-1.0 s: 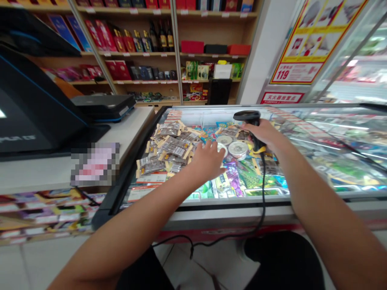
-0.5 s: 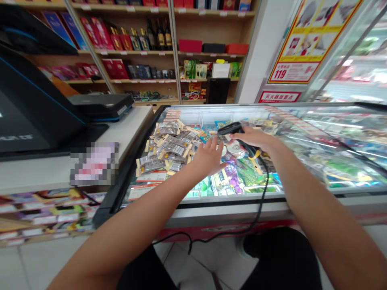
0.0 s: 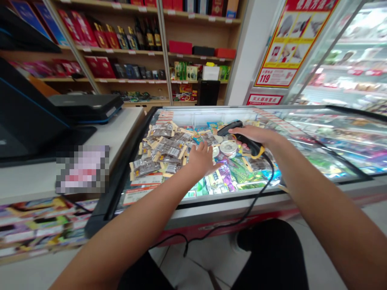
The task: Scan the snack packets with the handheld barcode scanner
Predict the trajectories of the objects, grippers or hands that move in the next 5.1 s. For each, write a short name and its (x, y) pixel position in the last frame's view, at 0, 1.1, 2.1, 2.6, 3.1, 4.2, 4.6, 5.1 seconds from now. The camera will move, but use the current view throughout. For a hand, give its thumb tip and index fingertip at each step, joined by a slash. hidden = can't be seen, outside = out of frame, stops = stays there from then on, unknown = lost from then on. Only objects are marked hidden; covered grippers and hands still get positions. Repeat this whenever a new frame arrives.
black and yellow barcode scanner: (238, 135) (253, 138) (227, 129) (233, 139) (232, 140) (240, 129) (236, 133) (234, 134)
brown snack packet with tan edges: hidden hidden (221, 146) (218, 146) (215, 145) (198, 128) (175, 125) (164, 130)
left hand: (224, 162)/(211, 145) (214, 155)/(198, 148) (218, 161)/(214, 149) (207, 145)/(204, 136) (207, 144)/(205, 135) (189, 121)/(191, 118) (165, 115)/(166, 114) (154, 125)/(148, 120)
right hand: (226, 131)/(235, 140) (240, 137)/(248, 143) (221, 125)/(222, 134) (226, 142)/(235, 148) (224, 145)/(234, 148) (233, 130)/(232, 136) (228, 133)/(229, 138) (226, 135)/(229, 140)

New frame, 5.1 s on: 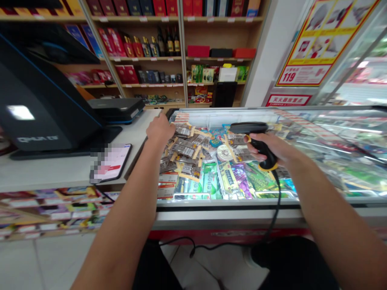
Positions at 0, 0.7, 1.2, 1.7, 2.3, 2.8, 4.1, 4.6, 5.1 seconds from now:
black and yellow barcode scanner: (255, 137) (259, 136) (262, 149) (260, 144) (265, 133) (265, 135) (268, 151) (267, 141) hidden
brown snack packet with tan edges: (242, 151) (245, 157) (209, 150) (220, 153) (189, 136) hidden (181, 143) hidden hidden
brown snack packet with tan edges: hidden hidden hidden hidden hidden hidden (232, 159) (185, 127) hidden
left hand: (173, 125)/(167, 121) (239, 167)/(239, 160) (202, 153)/(212, 143) (219, 162)/(218, 148) (188, 147)/(188, 134) (208, 149)/(207, 134) (223, 166)/(228, 157) (182, 134)/(184, 121) (207, 142)/(207, 130)
right hand: (247, 137)/(250, 143) (246, 135)/(252, 140) (254, 158)/(269, 162) (251, 152)/(264, 154) (252, 135)/(263, 144) (251, 138)/(261, 143) (262, 162)/(277, 163) (257, 146)/(269, 152) unknown

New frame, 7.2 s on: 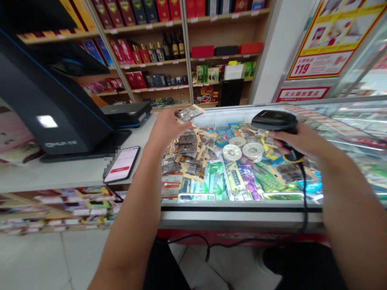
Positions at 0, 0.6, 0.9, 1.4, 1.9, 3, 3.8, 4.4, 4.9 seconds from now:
black and yellow barcode scanner: (281, 128) (280, 129) (303, 117) (304, 115) (272, 148) (272, 132) (253, 131) (266, 145) (270, 145)
brown snack packet with tan edges: (189, 114) (183, 128) (184, 128) (184, 128) (184, 128) hidden hidden hidden hidden
brown snack packet with tan edges: (290, 172) (290, 172) (290, 172) (270, 167) (235, 156) hidden hidden hidden hidden
left hand: (192, 124)/(185, 121) (187, 129)/(178, 121) (249, 162)/(252, 150) (263, 180)/(266, 165) (233, 164)/(233, 152) (238, 162)/(231, 149) (243, 165)/(240, 153) (245, 166)/(239, 152) (235, 164)/(235, 153)
right hand: (265, 137)/(277, 142) (264, 135)/(273, 138) (289, 115)/(291, 122) (294, 114)/(292, 123) (268, 160)/(280, 160) (260, 140)/(271, 141) (248, 138)/(251, 140) (263, 155)/(275, 157) (266, 157)/(281, 156)

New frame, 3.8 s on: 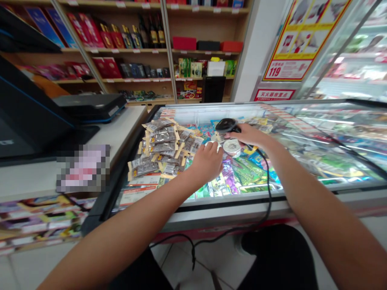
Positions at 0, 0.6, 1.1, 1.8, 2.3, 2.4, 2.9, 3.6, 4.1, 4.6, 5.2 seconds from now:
black and yellow barcode scanner: (232, 129) (242, 143) (245, 143) (249, 140) (248, 130) (252, 123) (240, 130) (244, 133) (242, 133) (245, 129) (250, 129)
brown snack packet with tan edges: hidden hidden hidden hidden hidden (237, 131) (230, 141) (213, 135) (212, 135) (211, 136) hidden
left hand: (221, 162)/(220, 150) (224, 163)/(218, 149) (214, 162)/(215, 151) (211, 156)/(214, 146) (223, 156)/(227, 145) (228, 163)/(233, 152) (220, 166)/(214, 157) (235, 165)/(217, 148) (234, 165)/(217, 146) (232, 163)/(216, 145) (211, 147)/(209, 142)
right hand: (227, 136)/(230, 137) (239, 152)/(250, 153) (242, 154)/(255, 153) (248, 150)/(258, 150) (242, 137)/(250, 142) (243, 130)/(248, 134) (233, 135)/(236, 140) (240, 127)/(240, 138) (239, 126)/(238, 139) (244, 121)/(241, 135) (241, 124)/(244, 138)

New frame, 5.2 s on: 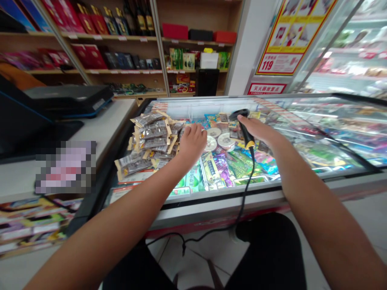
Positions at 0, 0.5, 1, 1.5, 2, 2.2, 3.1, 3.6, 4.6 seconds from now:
black and yellow barcode scanner: (243, 122) (240, 124) (246, 118) (230, 119) (242, 120) (240, 125) (249, 115) (251, 119) (249, 109)
brown snack packet with tan edges: (236, 130) (223, 137) (209, 139) hidden hidden hidden hidden hidden hidden
brown snack packet with tan edges: hidden hidden hidden hidden (224, 135) (213, 129) (212, 129) (208, 127) hidden
brown snack packet with tan edges: hidden hidden hidden hidden hidden hidden hidden (244, 131) (218, 137)
left hand: (205, 141)/(203, 136) (228, 167)/(228, 150) (226, 160)/(220, 142) (204, 144)/(202, 140) (227, 158)/(225, 144) (227, 156)/(218, 138) (226, 155)/(218, 135) (221, 153)/(217, 134) (210, 133)/(211, 132)
right hand: (235, 118)/(237, 132) (238, 115)/(237, 129) (241, 110)/(239, 123) (224, 114)/(230, 126) (235, 112)/(238, 126) (235, 117)/(242, 132) (246, 107)/(244, 122) (241, 118)/(245, 123) (248, 104)/(238, 116)

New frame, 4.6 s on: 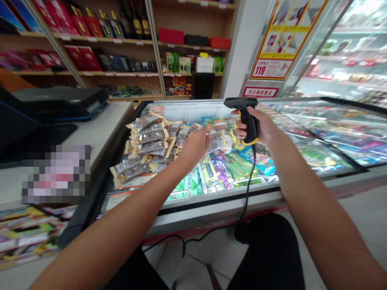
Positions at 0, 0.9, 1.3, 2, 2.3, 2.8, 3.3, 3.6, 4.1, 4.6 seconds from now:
black and yellow barcode scanner: (246, 113) (236, 142) (249, 120) (243, 123) (238, 133) (245, 117) (239, 124) (237, 126) (255, 120) (236, 127)
brown snack packet with tan edges: (216, 139) (209, 145) (206, 136) hidden hidden hidden hidden hidden hidden hidden
brown snack packet with tan edges: hidden hidden (245, 135) (231, 140) (224, 145) (221, 133) (198, 120) (196, 120) (203, 140) (203, 141)
left hand: (208, 136)/(209, 134) (204, 155)/(205, 142) (204, 143)/(203, 129) (227, 166)/(228, 153) (218, 157)/(217, 148) (214, 137)/(210, 142) (198, 130)/(199, 136) (197, 130)/(199, 135) (198, 144)/(198, 143) (202, 143)/(196, 138)
right hand: (245, 108)/(235, 119) (237, 154)/(242, 152) (239, 123)/(246, 128) (234, 124)/(238, 132) (231, 141)/(232, 138) (234, 122)/(237, 122) (232, 137)/(239, 132) (230, 139)/(239, 136) (247, 128)/(252, 127) (232, 135)/(235, 135)

